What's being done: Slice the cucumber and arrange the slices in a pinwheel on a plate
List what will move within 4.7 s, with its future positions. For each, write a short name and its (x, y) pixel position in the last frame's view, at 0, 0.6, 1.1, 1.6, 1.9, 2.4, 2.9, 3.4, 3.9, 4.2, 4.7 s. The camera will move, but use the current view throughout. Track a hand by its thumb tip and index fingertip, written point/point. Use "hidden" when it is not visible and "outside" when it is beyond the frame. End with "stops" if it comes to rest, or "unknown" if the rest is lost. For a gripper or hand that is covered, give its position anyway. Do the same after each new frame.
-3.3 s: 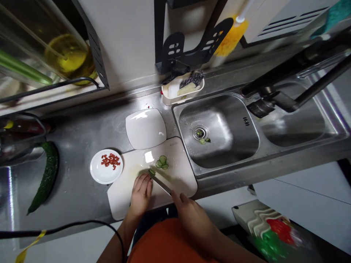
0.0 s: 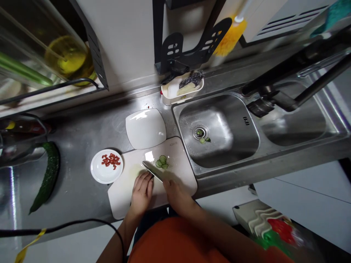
kitchen knife: (156, 174) (163, 186) (163, 185) (163, 184) (161, 182) (160, 180) (157, 178) (155, 176) (158, 174) (160, 176) (161, 181)
cucumber with a cut end: (145, 183) (147, 179) (147, 179) (147, 179) (146, 179) (146, 179) (145, 181) (145, 182) (143, 182) (136, 186) (110, 198)
left hand: (150, 182)/(153, 175) (150, 182)/(152, 176) (150, 182)/(152, 176) (150, 182)/(152, 176) (150, 182)/(153, 176) (150, 182)/(153, 176) (150, 182)/(153, 176) (150, 182)/(153, 176) (149, 185)/(151, 174) (139, 191)/(142, 178) (119, 195)/(119, 183)
right hand: (171, 188)/(164, 183) (183, 202)/(173, 199) (183, 201)/(173, 200) (182, 200)/(172, 198) (181, 199)/(171, 197) (177, 196)/(168, 192) (174, 192)/(166, 189) (170, 188)/(164, 186) (173, 188)/(166, 184) (179, 189)/(171, 186) (181, 191)/(171, 182)

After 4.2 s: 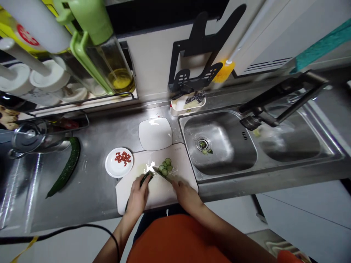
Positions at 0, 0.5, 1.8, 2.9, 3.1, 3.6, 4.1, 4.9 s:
kitchen knife: (165, 176) (166, 181) (182, 186) (165, 181) (163, 181) (163, 184) (169, 185) (174, 186)
cucumber with a cut end: (143, 182) (119, 191) (115, 198) stops
cucumber slice: hidden hidden (164, 172) (152, 174) (152, 174) (152, 175) (152, 175) (142, 165)
left hand: (145, 187)/(149, 175) (127, 189)/(129, 178) (163, 175)/(162, 174) (147, 176)/(149, 178) (146, 176)/(149, 178) (147, 176)/(150, 177) (147, 175)/(149, 176) (146, 167)/(147, 162)
right hand: (182, 189)/(174, 186) (183, 191)/(175, 183) (198, 199)/(189, 189) (181, 197)/(173, 192) (178, 196)/(171, 191) (176, 196)/(170, 193) (188, 203)/(178, 198) (198, 207)/(186, 198)

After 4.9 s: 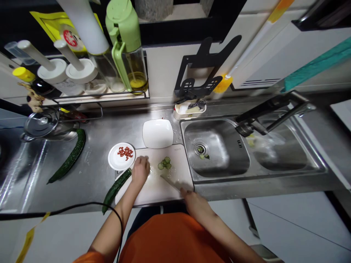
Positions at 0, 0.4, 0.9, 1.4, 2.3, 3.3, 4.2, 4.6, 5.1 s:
kitchen knife: (172, 183) (173, 183) (173, 182) (172, 181) (167, 177) (171, 181) stops
cucumber slice: (161, 166) (161, 165) (161, 165) (156, 168) (156, 168) (155, 168) (143, 162) stops
left hand: (147, 163)/(148, 158) (160, 167)/(163, 162) (159, 166)/(161, 167) (152, 169)/(153, 171) (151, 168)/(153, 171) (150, 168)/(152, 171) (147, 163)/(147, 162) (166, 166)/(166, 165) (163, 166)/(164, 166)
right hand: (194, 202)/(182, 195) (194, 202)/(183, 195) (194, 201)/(182, 195) (191, 198)/(180, 191) (179, 189)/(173, 187) (189, 201)/(178, 192) stops

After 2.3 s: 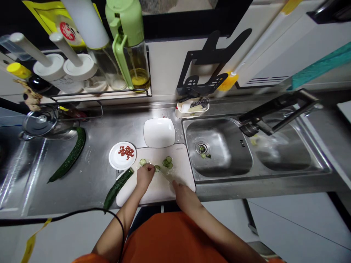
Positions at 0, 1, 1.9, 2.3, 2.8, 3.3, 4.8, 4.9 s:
kitchen knife: (169, 178) (173, 181) (173, 181) (175, 182) (174, 181) (173, 180) stops
cucumber slice: (157, 168) (156, 168) (144, 161) stops
cucumber slice: hidden hidden hidden (166, 165) (163, 164) (157, 167) stops
left hand: (153, 168)/(154, 171) (152, 168)/(153, 170) (148, 163)/(148, 161) (168, 166)/(167, 165) (165, 166)/(166, 166) (153, 168)/(154, 171) stops
right hand: (181, 190)/(174, 187) (192, 202)/(180, 192) (193, 202)/(182, 193) (193, 201)/(182, 192) (193, 200)/(182, 191) (194, 200)/(182, 192) (187, 192)/(178, 186) (189, 194)/(180, 187)

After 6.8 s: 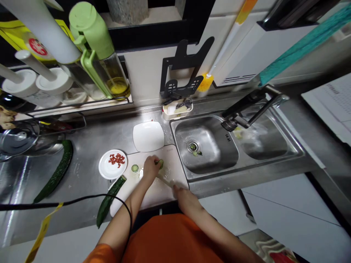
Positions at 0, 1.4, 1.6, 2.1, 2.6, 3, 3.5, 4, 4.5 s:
kitchen knife: (167, 181) (160, 178) (160, 177) (160, 177) (161, 180) (163, 181) (163, 181) (163, 180) (166, 182)
cucumber slice: (159, 162) (148, 170) (148, 170) (149, 170) (148, 170) (144, 169) (134, 168) stops
left hand: (160, 163)/(159, 162) (144, 171)/(146, 173) (144, 171)/(146, 173) (144, 171)/(146, 173) (145, 171)/(146, 173) (141, 171)/(142, 173) (132, 170)/(132, 170) (146, 168)/(146, 166) (157, 166)/(158, 163)
right hand: (184, 195)/(175, 190) (175, 189)/(168, 186) (173, 188)/(167, 184) (172, 189)/(166, 184) (177, 195)/(170, 189) (182, 196)/(172, 188) (181, 196)/(171, 187) (181, 196)/(172, 189) (182, 196)/(173, 189)

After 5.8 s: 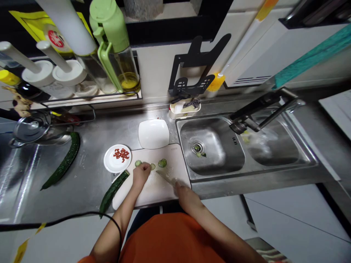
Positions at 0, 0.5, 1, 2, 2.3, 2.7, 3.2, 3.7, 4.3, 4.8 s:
cucumber slice: (152, 167) (151, 167) (151, 167) (150, 167) (139, 163) stops
left hand: (149, 167)/(150, 170) (146, 168)/(148, 170) (146, 168)/(148, 170) (147, 167)/(148, 170) (138, 164)/(139, 167) (137, 163)/(135, 159) (159, 165)/(159, 158) (160, 165)/(162, 162) (160, 165)/(162, 161) (160, 164)/(162, 165)
right hand: (186, 194)/(177, 187) (178, 189)/(170, 181) (173, 188)/(167, 182) (181, 194)/(172, 182) (181, 193)/(172, 181) (181, 193)/(172, 182) (185, 195)/(175, 185) stops

